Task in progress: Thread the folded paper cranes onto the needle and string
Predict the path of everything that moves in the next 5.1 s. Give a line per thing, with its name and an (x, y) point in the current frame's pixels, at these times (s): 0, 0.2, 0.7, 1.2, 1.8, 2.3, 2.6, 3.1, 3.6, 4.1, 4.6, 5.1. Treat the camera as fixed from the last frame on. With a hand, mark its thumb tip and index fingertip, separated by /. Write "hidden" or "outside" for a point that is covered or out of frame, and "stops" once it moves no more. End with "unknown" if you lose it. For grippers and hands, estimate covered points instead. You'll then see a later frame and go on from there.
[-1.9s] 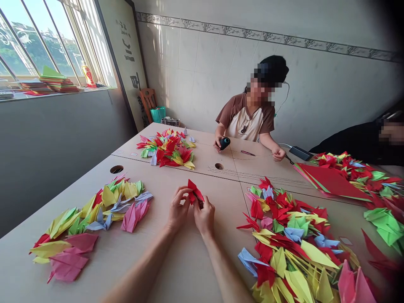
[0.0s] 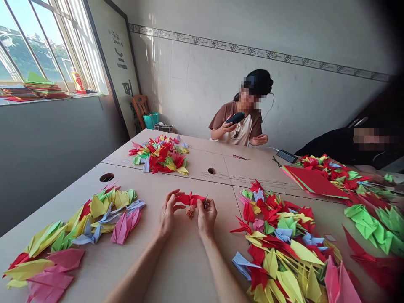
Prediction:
red paper crane: (190, 199) (190, 197) (185, 195) (178, 195) (176, 194) (179, 194) (181, 195) (183, 196) (183, 195) (179, 195) (177, 192) (182, 194)
small black thread snips: (206, 203) (206, 203) (199, 205) (196, 203) (191, 207) (190, 208) (191, 208) (191, 208) (192, 208) (192, 208) (197, 199) (195, 203)
left hand: (176, 196)/(180, 192) (183, 201)/(181, 196) (186, 200)/(187, 193) (180, 198)/(179, 193) (177, 197)/(175, 193) (179, 201)/(179, 194) (181, 202)/(182, 195) (182, 203)/(184, 196) (182, 202)/(184, 196) (180, 200)/(180, 194) (181, 199)/(180, 194) (183, 200)/(175, 186)
right hand: (200, 199)/(200, 203) (200, 199)/(201, 203) (193, 202)/(194, 204) (193, 202)/(192, 200) (188, 205)/(187, 201) (186, 205)/(185, 201) (188, 205)/(185, 201) (188, 204)/(186, 203) (188, 204)/(186, 203) (189, 205)/(186, 203) (198, 202)/(198, 198) (192, 203)/(194, 199)

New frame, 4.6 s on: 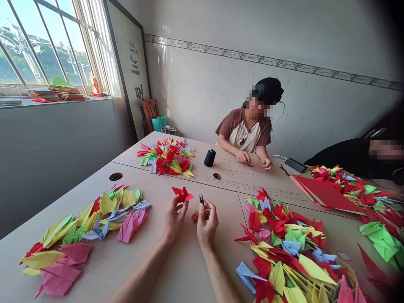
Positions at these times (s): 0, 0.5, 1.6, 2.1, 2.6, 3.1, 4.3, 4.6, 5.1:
red paper crane: (182, 194) (188, 197) (195, 203) (192, 203) (189, 206) (189, 205) (188, 206) (187, 192) (170, 149)
left hand: (186, 202)/(186, 196) (189, 203)/(181, 188) (192, 204)/(196, 207) (193, 206)/(196, 209) (192, 204)/(193, 210) (191, 204)/(192, 209) (185, 200)/(188, 205) (188, 186)/(188, 190) (178, 151)/(179, 154)
right hand: (203, 206)/(203, 202) (197, 206)/(199, 202) (199, 207)/(198, 204) (197, 208)/(196, 206) (196, 207)/(195, 204) (194, 207)/(195, 211) (194, 207)/(193, 214) (202, 204)/(200, 213) (202, 204)/(200, 212)

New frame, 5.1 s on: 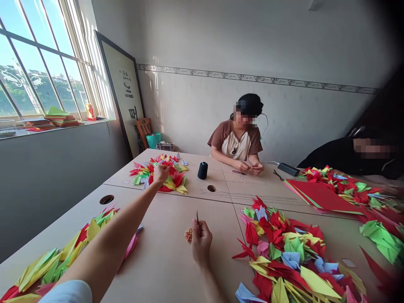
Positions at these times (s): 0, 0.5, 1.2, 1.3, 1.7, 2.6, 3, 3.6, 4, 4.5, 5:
pink paper crane: hidden hidden hidden hidden hidden hidden (113, 203) (122, 185) (163, 213) (183, 225) (184, 221)
heap of mostly yellow, green and pink paper cranes: (73, 251) (73, 251) (73, 251) (73, 251) (73, 251) (104, 246) stops
left hand: (170, 168)/(170, 170) (170, 171)/(171, 174) (114, 209)/(116, 207) (94, 218)/(98, 214) outside (76, 228)/(81, 223) (121, 199)/(118, 201) (127, 185)/(125, 184) (159, 221)/(165, 206) (182, 222)/(187, 216) (182, 217)/(188, 217)
right hand: (194, 221)/(193, 230) (194, 221)/(192, 230) (194, 223)/(194, 233) (194, 223)/(194, 233) (194, 223)/(193, 230) (195, 223)/(193, 229) (195, 223)/(193, 230) (195, 223)/(193, 230) (195, 223)/(194, 231) (192, 224)/(194, 233) (191, 224)/(196, 221)

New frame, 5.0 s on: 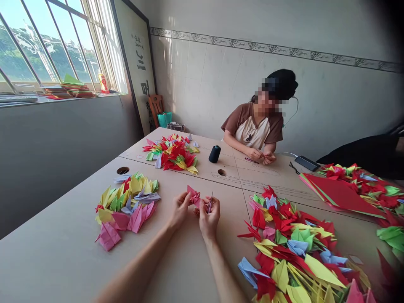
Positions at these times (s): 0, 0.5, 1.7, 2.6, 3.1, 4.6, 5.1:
left hand: (193, 193)/(199, 195) (189, 191)/(194, 193) (195, 196)/(198, 202) (200, 205)/(204, 198) (197, 197)/(200, 199) stops

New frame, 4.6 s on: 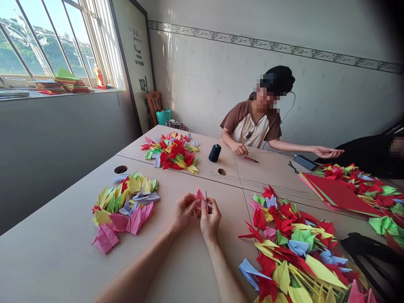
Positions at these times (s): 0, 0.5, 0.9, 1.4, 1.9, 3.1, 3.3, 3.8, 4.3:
pink paper crane: (200, 199) (197, 199) (195, 200) (194, 199) (193, 201) (199, 200) (198, 200) (189, 189) (192, 189)
left hand: (200, 200)/(198, 202) (199, 199)/(200, 202) (199, 198)/(199, 202) (197, 196)/(196, 201) (197, 197)/(197, 202) (202, 205)/(202, 208) (202, 204)/(202, 207) (192, 192)/(191, 191) (194, 192)/(193, 191)
right hand: (204, 201)/(202, 200) (202, 201)/(200, 201) (201, 202)/(200, 197) (199, 202)/(200, 196) (199, 203)/(199, 197) (205, 204)/(206, 200) (205, 204)/(205, 201) (201, 207)/(202, 202) (199, 208)/(198, 202)

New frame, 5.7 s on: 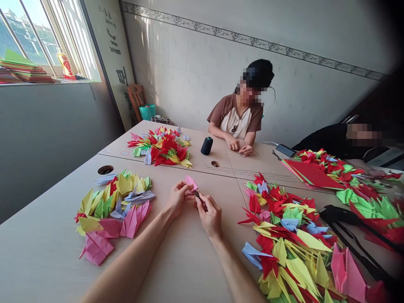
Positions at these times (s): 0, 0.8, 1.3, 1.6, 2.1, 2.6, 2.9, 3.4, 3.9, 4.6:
small black thread snips: (201, 200) (209, 197) (209, 197) (209, 197) (211, 197) (213, 196) (205, 198) stops
pink paper crane: (191, 183) (199, 187) (200, 187) (201, 188) (202, 194) (198, 187) (195, 184) stops
left hand: (194, 185)/(191, 186) (199, 191)/(202, 192) (194, 185)/(194, 188) (197, 189)/(195, 194) (203, 194)/(197, 192) (198, 190)/(201, 185) stops
right hand: (199, 200)/(196, 194) (203, 196)/(205, 190) (204, 196)/(204, 196) (204, 195)/(203, 195) (205, 195)/(205, 193) (208, 194)/(210, 189) (202, 198)/(202, 192) stops

